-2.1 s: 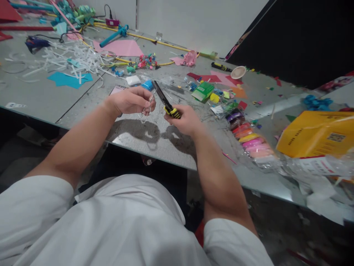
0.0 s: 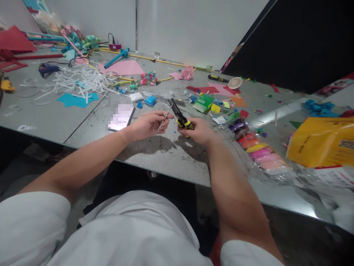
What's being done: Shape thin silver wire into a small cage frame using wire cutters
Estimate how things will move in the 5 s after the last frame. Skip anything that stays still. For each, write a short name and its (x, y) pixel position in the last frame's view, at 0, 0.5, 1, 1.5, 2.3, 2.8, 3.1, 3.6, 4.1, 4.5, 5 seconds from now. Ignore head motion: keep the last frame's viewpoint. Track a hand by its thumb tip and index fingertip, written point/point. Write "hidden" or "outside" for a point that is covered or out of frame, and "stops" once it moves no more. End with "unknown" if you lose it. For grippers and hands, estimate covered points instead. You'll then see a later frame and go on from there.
black and yellow wire cutters: (183, 121) (183, 122) (182, 121) (180, 122) (177, 120) (178, 119) (176, 118) (175, 119) (174, 119) (175, 120) (177, 119)
silver wire cage frame: (165, 118) (163, 120) (163, 119) (159, 119) (156, 111) (157, 109) (155, 108) (154, 112) (153, 113) (151, 112) (152, 109)
left hand: (168, 116)/(168, 118) (168, 116)/(166, 119) (170, 118)/(164, 120) (165, 121)/(160, 119) (160, 120)/(154, 115) (161, 116)/(157, 111) (154, 115)/(155, 112) (152, 113)/(157, 108) (154, 116)/(155, 114) (154, 114)/(154, 113) (159, 104)/(150, 102)
right hand: (177, 133)/(180, 130) (177, 133)/(180, 130) (176, 133)/(181, 131) (174, 132)/(181, 131) (167, 131)/(175, 131) (168, 127)/(176, 130) (167, 125)/(173, 128) (166, 126)/(173, 131) (165, 127)/(172, 131) (166, 126)/(173, 128) (169, 126)/(172, 119)

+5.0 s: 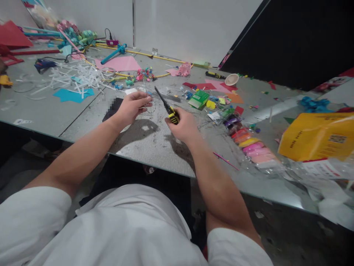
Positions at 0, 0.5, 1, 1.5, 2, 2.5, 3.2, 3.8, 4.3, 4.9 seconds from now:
black and yellow wire cutters: (171, 114) (170, 118) (169, 119) (169, 119) (172, 112) (172, 111) (172, 112) (176, 112) (177, 122) (177, 122)
silver wire cage frame: (146, 104) (147, 98) (148, 98) (148, 98) (150, 100) (149, 99) (149, 97) (150, 101) (163, 116) (162, 118)
left hand: (154, 99)/(145, 98) (153, 92)/(143, 93) (154, 95)/(146, 96) (152, 101)/(144, 100) (153, 93)/(149, 97) (154, 96)/(145, 94) (156, 98)/(147, 99) (156, 103)/(149, 99) (162, 117)/(160, 116) (160, 127)/(159, 124)
right hand: (164, 121)/(166, 115) (163, 124)/(167, 122) (164, 124)/(166, 124) (168, 127)/(167, 126) (175, 122)/(174, 114) (177, 121)/(176, 111) (176, 122)/(176, 114) (174, 121)/(179, 113) (166, 104)/(168, 103) (159, 113)/(161, 115)

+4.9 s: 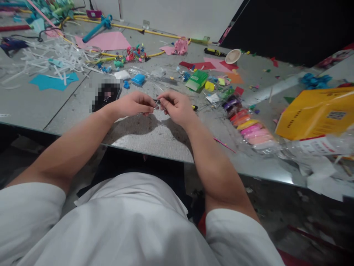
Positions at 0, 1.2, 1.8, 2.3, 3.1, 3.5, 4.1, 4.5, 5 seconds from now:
silver wire cage frame: (157, 104) (157, 104) (148, 101) (146, 84) (135, 84) (129, 82) (141, 84) (149, 98) (155, 107)
left hand: (155, 114)/(154, 110) (154, 110)/(152, 111) (155, 103)/(150, 102) (151, 92)/(139, 88) (147, 80)/(135, 81) (132, 67)/(127, 79) (143, 76)/(139, 80) (150, 93)/(150, 97) (155, 102)/(153, 105)
right hand: (153, 98)/(156, 101) (152, 97)/(156, 100) (169, 107)/(173, 99) (169, 96)/(169, 95) (170, 97)/(173, 96) (147, 101)/(149, 100) (133, 138)/(138, 134) (142, 152)/(143, 148) (145, 146)/(149, 147)

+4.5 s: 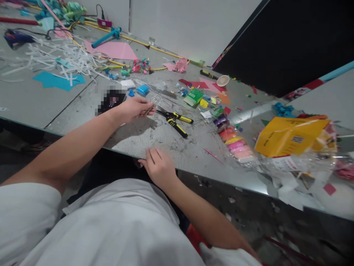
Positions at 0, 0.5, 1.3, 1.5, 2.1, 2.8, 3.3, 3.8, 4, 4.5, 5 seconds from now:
silver wire cage frame: (153, 108) (157, 116) (159, 109) (160, 106) (160, 105) (158, 105) (155, 102) (154, 105) (154, 106) (153, 105) (153, 111)
short silver wire piece: hidden hidden (175, 98) (175, 101) (176, 103) (179, 105) (184, 103) (160, 107) (160, 107) (159, 110) (157, 113)
left hand: (154, 104)/(154, 107) (157, 112)/(156, 115) (161, 116)/(157, 109) (160, 115)/(156, 109) (160, 117)/(156, 109) (160, 116)/(155, 107) (162, 108)/(154, 102) (166, 110)/(157, 106) (166, 110)/(157, 107) (163, 118)/(154, 112) (161, 118)/(152, 115)
right hand: (141, 158)/(142, 154) (144, 152)/(147, 154) (177, 98)/(174, 98) (177, 103)/(173, 102) (178, 104)/(173, 104) (176, 107)/(173, 104) (173, 99)/(176, 102) (160, 104)/(167, 106) (158, 103)/(164, 106) (152, 103)/(159, 112) (149, 112)/(157, 118)

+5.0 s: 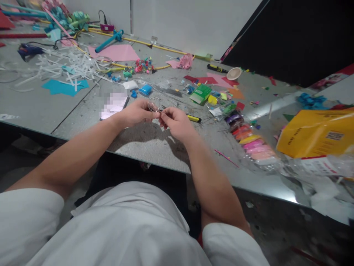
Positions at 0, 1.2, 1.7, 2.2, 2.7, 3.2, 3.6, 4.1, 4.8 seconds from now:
silver wire cage frame: (155, 111) (152, 108) (151, 103) (153, 106) (151, 105) (150, 106) (149, 104) stops
left hand: (165, 118)/(155, 115) (168, 115)/(155, 113) (165, 109)/(152, 107) (167, 115)/(153, 109) (166, 114)/(156, 112) (161, 107)/(153, 108) (160, 105)/(154, 106) (158, 104)/(155, 107) (157, 103)/(155, 106)
right hand: (152, 112)/(160, 118) (146, 120)/(158, 129) (152, 104)/(159, 113) (154, 116)/(162, 121) (156, 117)/(158, 120) (158, 116)/(157, 118) (159, 114)/(157, 117) stops

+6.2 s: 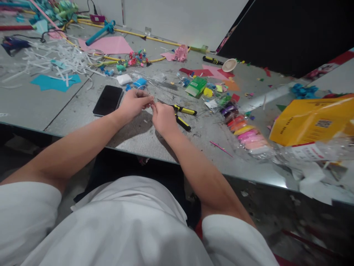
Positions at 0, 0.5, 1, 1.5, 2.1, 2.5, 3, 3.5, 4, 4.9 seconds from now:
silver wire cage frame: (143, 95) (142, 93) (141, 92) (149, 100) (152, 105) (155, 109) (153, 109) (153, 109) stops
short silver wire piece: (153, 103) (155, 104) (156, 103) (161, 103) (158, 104) (158, 105) stops
left hand: (156, 96)/(150, 102) (153, 95)/(150, 99) (156, 94)/(149, 95) (156, 88)/(151, 101) (158, 94)/(155, 106) (161, 99)/(153, 114) (164, 101)/(153, 117) (161, 103)/(157, 111) (159, 106)/(151, 118) (160, 106)/(152, 120)
right hand: (154, 105)/(150, 110) (156, 106)/(153, 113) (148, 95)/(157, 108) (160, 100)/(165, 105) (155, 103)/(162, 100) unknown

